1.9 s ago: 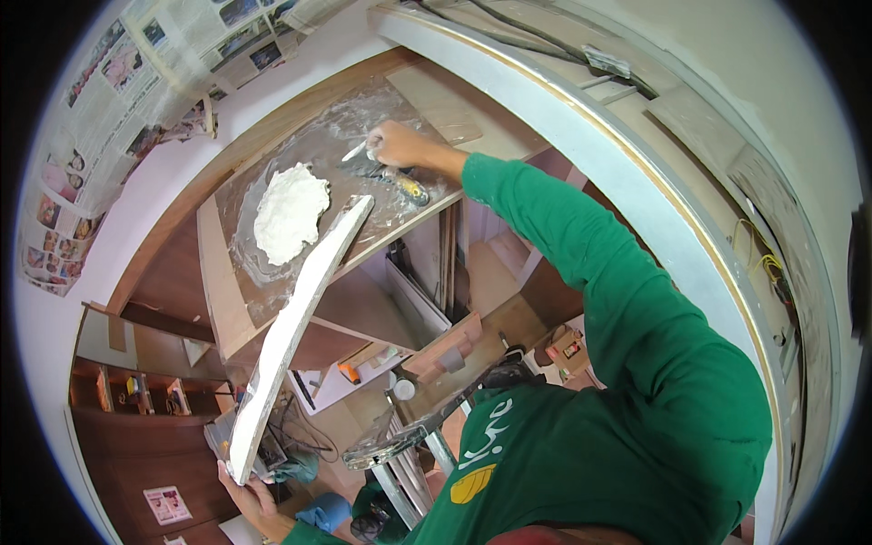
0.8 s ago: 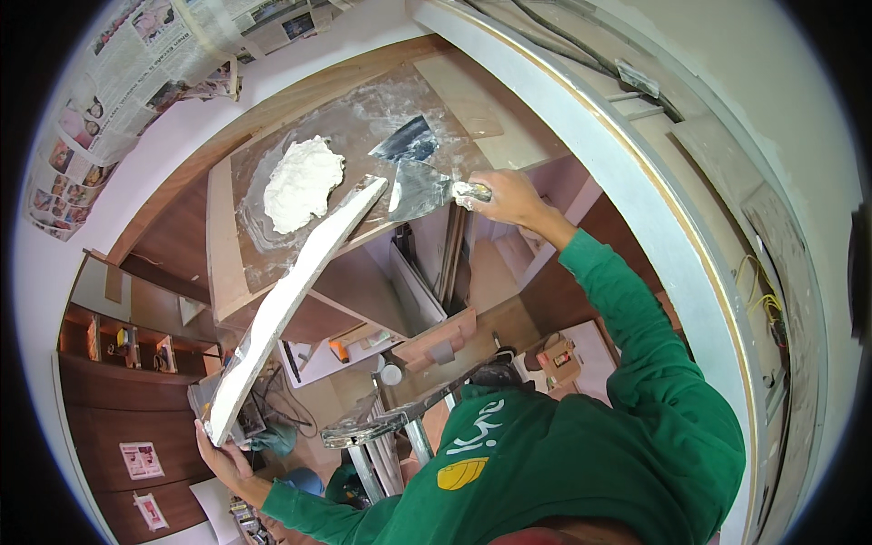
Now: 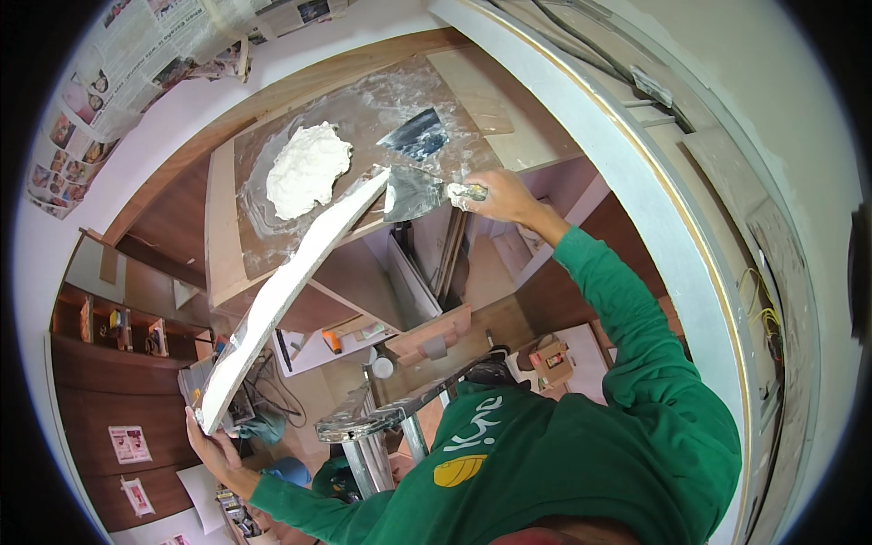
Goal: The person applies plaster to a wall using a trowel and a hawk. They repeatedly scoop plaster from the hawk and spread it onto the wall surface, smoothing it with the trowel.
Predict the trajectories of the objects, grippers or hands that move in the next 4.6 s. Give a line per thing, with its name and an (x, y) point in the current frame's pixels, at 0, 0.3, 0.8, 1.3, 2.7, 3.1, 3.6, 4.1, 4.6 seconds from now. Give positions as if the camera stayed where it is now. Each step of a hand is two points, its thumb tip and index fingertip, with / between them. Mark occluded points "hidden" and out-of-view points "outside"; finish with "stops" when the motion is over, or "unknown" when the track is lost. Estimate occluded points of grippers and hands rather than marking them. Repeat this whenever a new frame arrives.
long metal straightedge: (278, 293) (274, 296) (259, 310) (255, 294) (266, 301) (279, 279) (287, 269) stops
wide putty knife with yellow handle: (431, 193) (429, 189) (388, 209) (332, 249) (241, 219) (324, 128) (347, 124) (360, 123) (382, 117)
left hand: (185, 414)/(192, 403) (183, 414)/(185, 402) (174, 411)/(168, 396) (154, 391)/(159, 385) (175, 375)/(180, 373) (176, 378)/(182, 368) (176, 380)/(180, 369) (178, 381)/(183, 371) (179, 384)/(186, 373)
right hand: (465, 202)/(466, 184) (463, 196)/(460, 174) (426, 204)/(419, 180) (372, 239)/(360, 214) (272, 226)/(280, 194) (343, 120)/(345, 142) (372, 121)/(365, 136) (376, 114)/(376, 129) (381, 109)/(385, 119)

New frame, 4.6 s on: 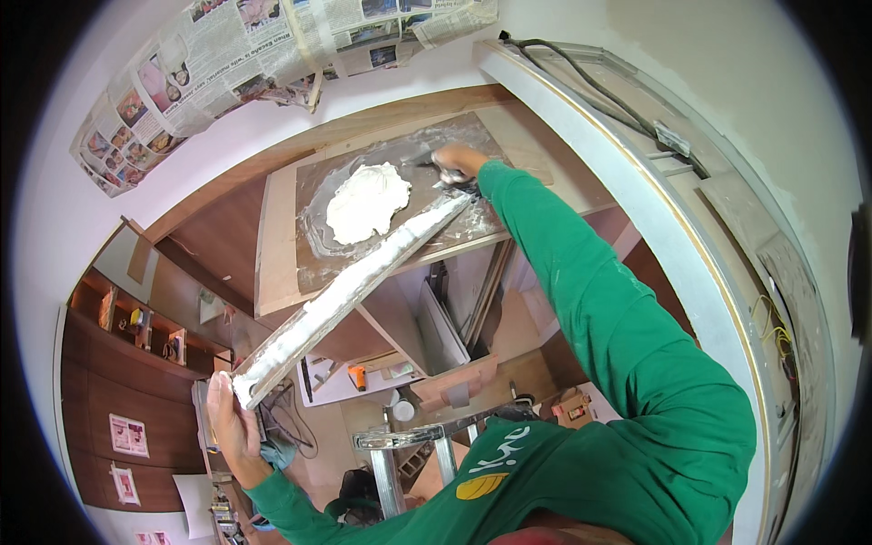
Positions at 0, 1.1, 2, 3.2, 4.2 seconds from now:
long metal straightedge: (346, 290) (351, 282) (343, 293) (303, 268) (338, 275)
wide putty knife with yellow handle: (436, 163) (494, 194) (465, 226) (320, 339) (400, 169)
left hand: (218, 374)/(227, 366) (222, 370)/(232, 363) (225, 372)/(231, 362) (192, 316)/(202, 320) (206, 355)/(215, 332)
right hand: (436, 156)/(439, 166) (528, 205)/(522, 190) (502, 225)/(483, 211) (397, 309)/(336, 282) (418, 173)/(415, 180)

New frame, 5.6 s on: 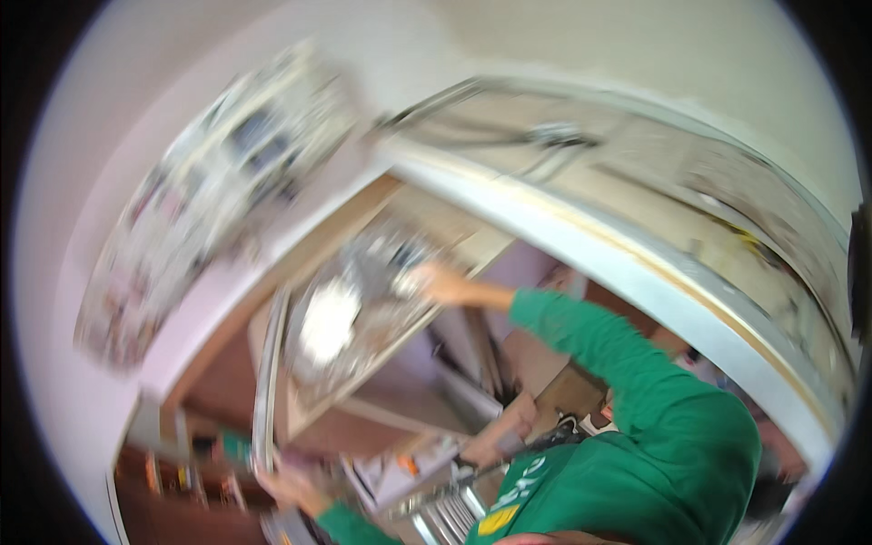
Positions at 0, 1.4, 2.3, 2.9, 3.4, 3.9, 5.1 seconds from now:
long metal straightedge: (268, 381) hidden (278, 350) stops
wide putty knife with yellow handle: (403, 283) hidden (258, 402) (243, 418) (252, 409) (242, 415) (264, 424)
dark blue handleless steel scraper blade: (406, 255) (406, 255) (406, 255) (386, 273) (387, 272) (384, 272) (387, 243)
left hand: (262, 474)/(249, 467) (428, 286)/(423, 268) (301, 400)/(300, 376) (284, 413)/(296, 417) (298, 405)/(299, 412) (289, 413)/(291, 416) (320, 411)/(312, 421)
right hand: (396, 300)/(390, 292) (436, 364)/(423, 314) (452, 321)/(447, 298) (398, 279)/(417, 246) (393, 284)/(412, 239) (389, 280)/(409, 236) (402, 240)/(396, 236)

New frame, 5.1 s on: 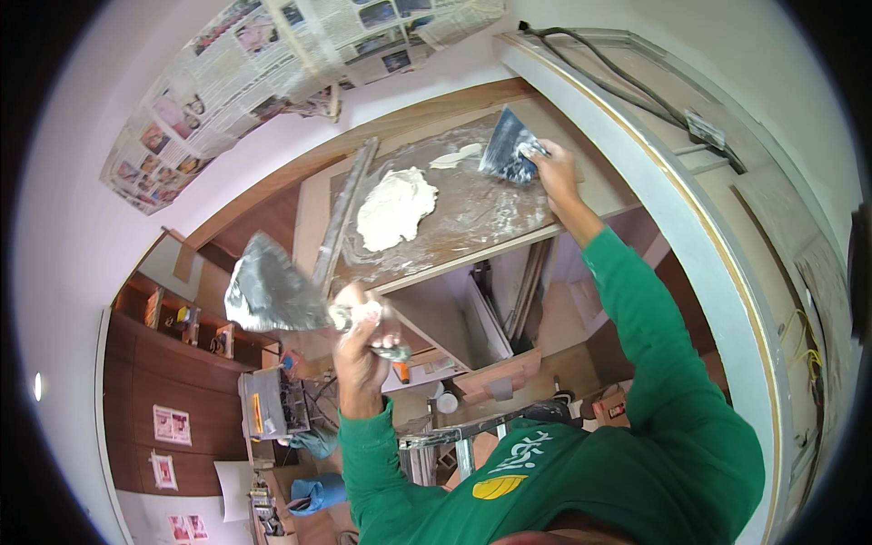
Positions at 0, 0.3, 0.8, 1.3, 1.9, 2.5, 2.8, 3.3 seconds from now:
wide putty knife with yellow handle: (300, 300) (331, 303) (335, 268) (417, 251) (408, 271) (486, 325) (486, 314) (636, 138)
dark blue handleless steel scraper blade: (511, 149) (463, 188) (407, 252) (556, 223) (508, 248) (657, 400) (657, 433) (809, 434)
left hand: (375, 307)/(358, 313) (406, 336)/(386, 338) (471, 330)/(438, 334) (462, 288)/(436, 282) (484, 309)/(465, 328) (495, 337)/(497, 328) (582, 303)/(576, 283) (641, 238)/(629, 180)
right hand: (529, 154)/(524, 146) (492, 183)/(474, 171) (433, 230)/(416, 214) (584, 225)/(578, 202) (530, 259)/(528, 238) (669, 408)/(671, 387) (658, 438)/(657, 426) (806, 402)/(815, 374)

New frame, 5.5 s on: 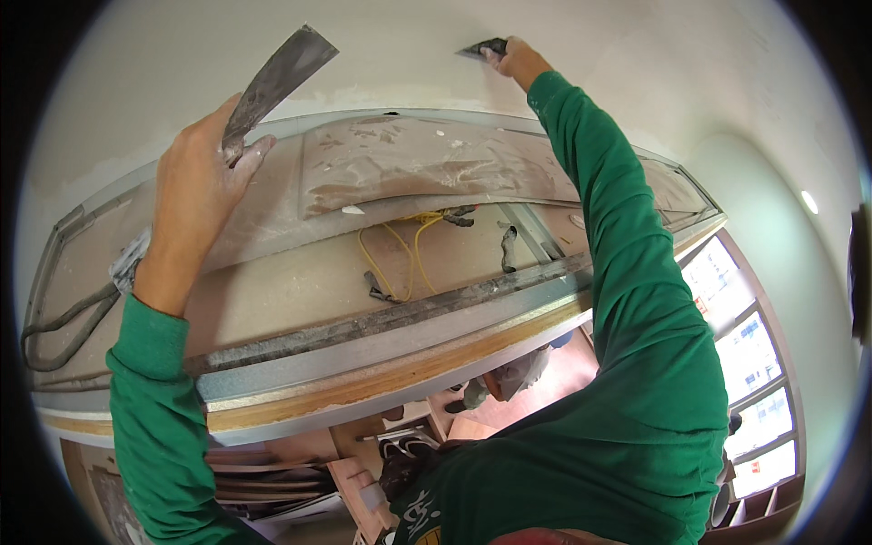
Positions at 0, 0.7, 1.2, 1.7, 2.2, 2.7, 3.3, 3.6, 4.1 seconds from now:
wide putty knife with yellow handle: (262, 98) (338, 194) (295, 164) (280, 124) (263, 118) (272, 139) (253, 88) (214, 103) (302, 69)
dark blue handleless steel scraper blade: (484, 49) (513, 209) (517, 87) (495, 94) (530, 45) (393, 99) (481, 95) (424, 85) (544, 29)
left hand: (266, 140)/(248, 98) (302, 253)/(331, 243) (261, 243)/(292, 196) (291, 156)/(278, 162) (299, 158)/(276, 157) (298, 154)/(287, 112) (205, 141)/(209, 89) (218, 135)/(222, 82) (239, 121)/(244, 66)
right hand: (506, 41)/(492, 43) (566, 220)/(555, 179) (520, 104)/(512, 93) (534, 78)/(528, 78) (540, 45)/(526, 39) (440, 86)/(406, 86) (425, 86)/(424, 95) (437, 77)/(440, 83) (474, 13)/(475, 21)

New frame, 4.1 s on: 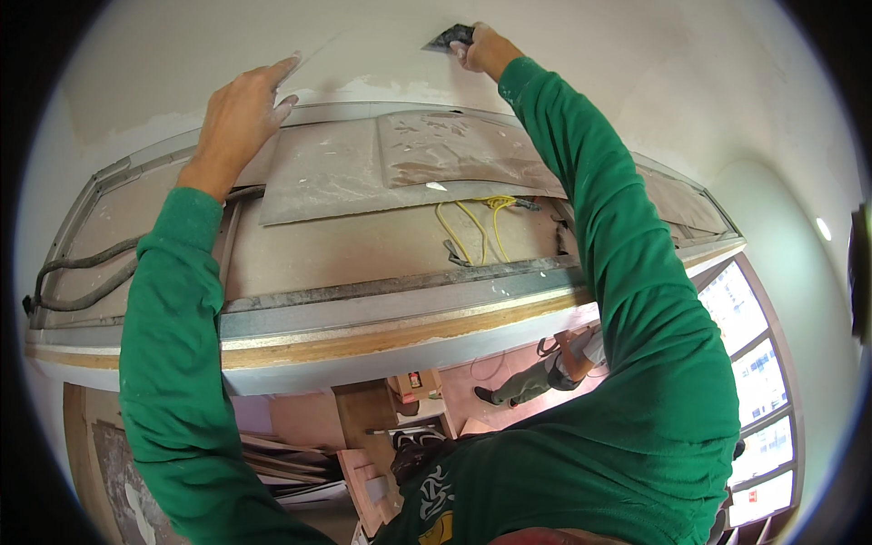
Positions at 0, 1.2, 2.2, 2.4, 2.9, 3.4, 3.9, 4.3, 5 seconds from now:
wide putty knife with yellow handle: (296, 68) (305, 151) (198, 98) (191, 99) (194, 97) (194, 102) (187, 102) (276, 146) (232, 88)
dark blue handleless steel scraper blade: (450, 38) (373, 88) (347, 91) (326, 97) (325, 59) (330, 6) outside (376, 141) (346, 76)
left hand: (239, 109)/(248, 62) (291, 195)/(298, 177) (190, 140)/(187, 103) (194, 137)/(190, 104) (191, 135)/(180, 108) (191, 140)/(181, 110) (214, 134)/(194, 123) (277, 176)/(287, 166) (262, 108)/(257, 79)
right hand: (393, 30)/(392, 37) (406, 112)/(381, 87) (358, 79)/(348, 85) (339, 99)/(352, 102) (325, 63)/(346, 62) (343, 6)/outside outside (406, 142)/(389, 124) (387, 58)/(371, 55)

